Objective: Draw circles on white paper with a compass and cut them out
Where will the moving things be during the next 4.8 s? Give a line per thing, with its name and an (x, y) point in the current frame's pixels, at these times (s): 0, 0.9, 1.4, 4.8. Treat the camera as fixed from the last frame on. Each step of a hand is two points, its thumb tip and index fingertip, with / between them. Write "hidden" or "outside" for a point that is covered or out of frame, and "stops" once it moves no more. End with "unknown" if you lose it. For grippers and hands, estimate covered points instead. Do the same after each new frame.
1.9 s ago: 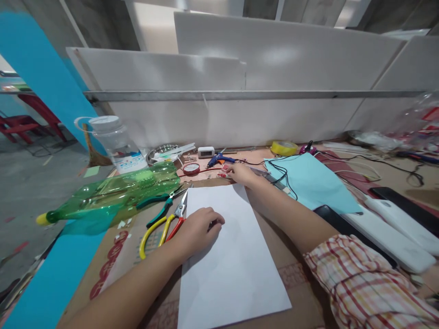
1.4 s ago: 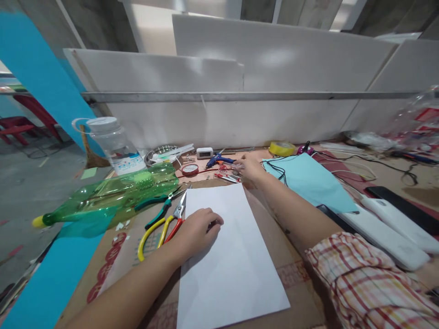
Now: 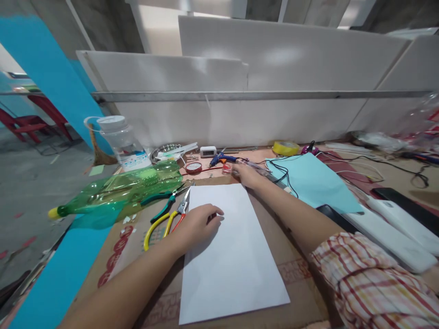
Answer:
red and yellow scissors: (175, 218) (178, 223) (190, 223) (287, 207)
white paper with drawn circles: (230, 245) (250, 238) (263, 246) (231, 141)
left hand: (216, 217)/(221, 216) (187, 206)/(181, 209) (200, 195)/(197, 193) (211, 174)/(206, 174)

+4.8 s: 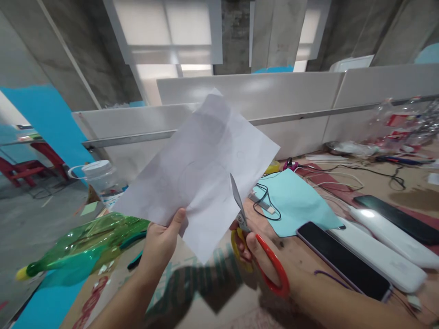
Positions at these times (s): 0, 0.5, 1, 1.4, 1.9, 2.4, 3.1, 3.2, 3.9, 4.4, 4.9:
red and yellow scissors: (250, 236) (249, 234) (258, 232) (257, 231) (256, 230) (255, 230) (254, 230) (254, 230) (252, 231) (248, 233) (248, 233)
white paper with drawn circles: (202, 174) (202, 173) (212, 180) (211, 180) (211, 180) (209, 180) (207, 179) (207, 179) (207, 179) (205, 181) (202, 186)
left hand: (183, 209)/(182, 207) (186, 209)/(185, 215) (195, 216)/(194, 224) (195, 216)/(195, 221) (199, 216)/(196, 231) (196, 216)/(194, 233) (190, 213)/(187, 227) (190, 213)/(187, 223) (187, 211)/(185, 216) (185, 208)/(185, 206) (183, 207)/(183, 203)
right hand: (249, 231)/(241, 245) (247, 228)/(239, 242) (260, 227)/(244, 238) (254, 227)/(246, 238) (252, 223)/(245, 236) (249, 223)/(244, 235) (249, 227)/(242, 234) (249, 227)/(241, 234) (248, 229)/(242, 239) (244, 229)/(233, 232) (247, 226)/(234, 232)

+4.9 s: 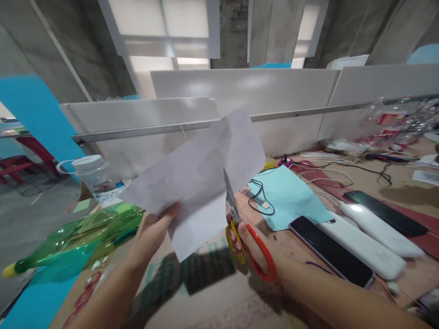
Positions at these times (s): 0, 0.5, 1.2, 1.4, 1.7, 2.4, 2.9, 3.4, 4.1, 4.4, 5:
white paper with drawn circles: (198, 181) (204, 189) (204, 188) (204, 188) (203, 187) (200, 187) (202, 186) (196, 189) (196, 192) (185, 193) (194, 215)
left hand: (177, 202)/(178, 199) (182, 209)/(182, 205) (183, 209)/(184, 204) (182, 210)/(183, 204) (182, 209)/(183, 205) (179, 205)/(180, 204) (183, 207)/(185, 203) (177, 207)/(178, 202) (179, 206)/(180, 204) (168, 198)/(168, 201) (182, 214)/(180, 218)
right hand: (241, 220)/(228, 226) (246, 219)/(240, 241) (246, 218)/(241, 242) (246, 217)/(240, 239) (245, 217)/(240, 240) (242, 219)/(232, 231) (243, 218)/(235, 235) (240, 218)/(228, 229) (238, 220)/(228, 225) unknown

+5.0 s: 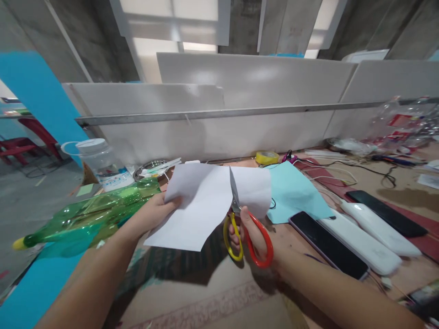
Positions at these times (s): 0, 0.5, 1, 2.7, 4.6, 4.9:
red and yellow scissors: (240, 218) (240, 209) (249, 192) hidden (226, 197) (224, 197)
blank white paper offcut: hidden (246, 187) (236, 184) stops
right hand: (242, 205)/(233, 229) (242, 193)/(238, 215) (244, 182)/(238, 187) unknown

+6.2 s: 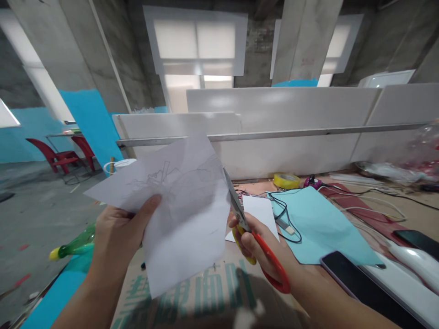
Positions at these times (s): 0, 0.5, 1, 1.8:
white paper with drawn circles: (174, 207) (172, 207) (171, 207) (166, 209)
left hand: (158, 197)/(151, 192) (157, 197)/(150, 193) (155, 196)/(149, 195) (151, 197)/(143, 190)

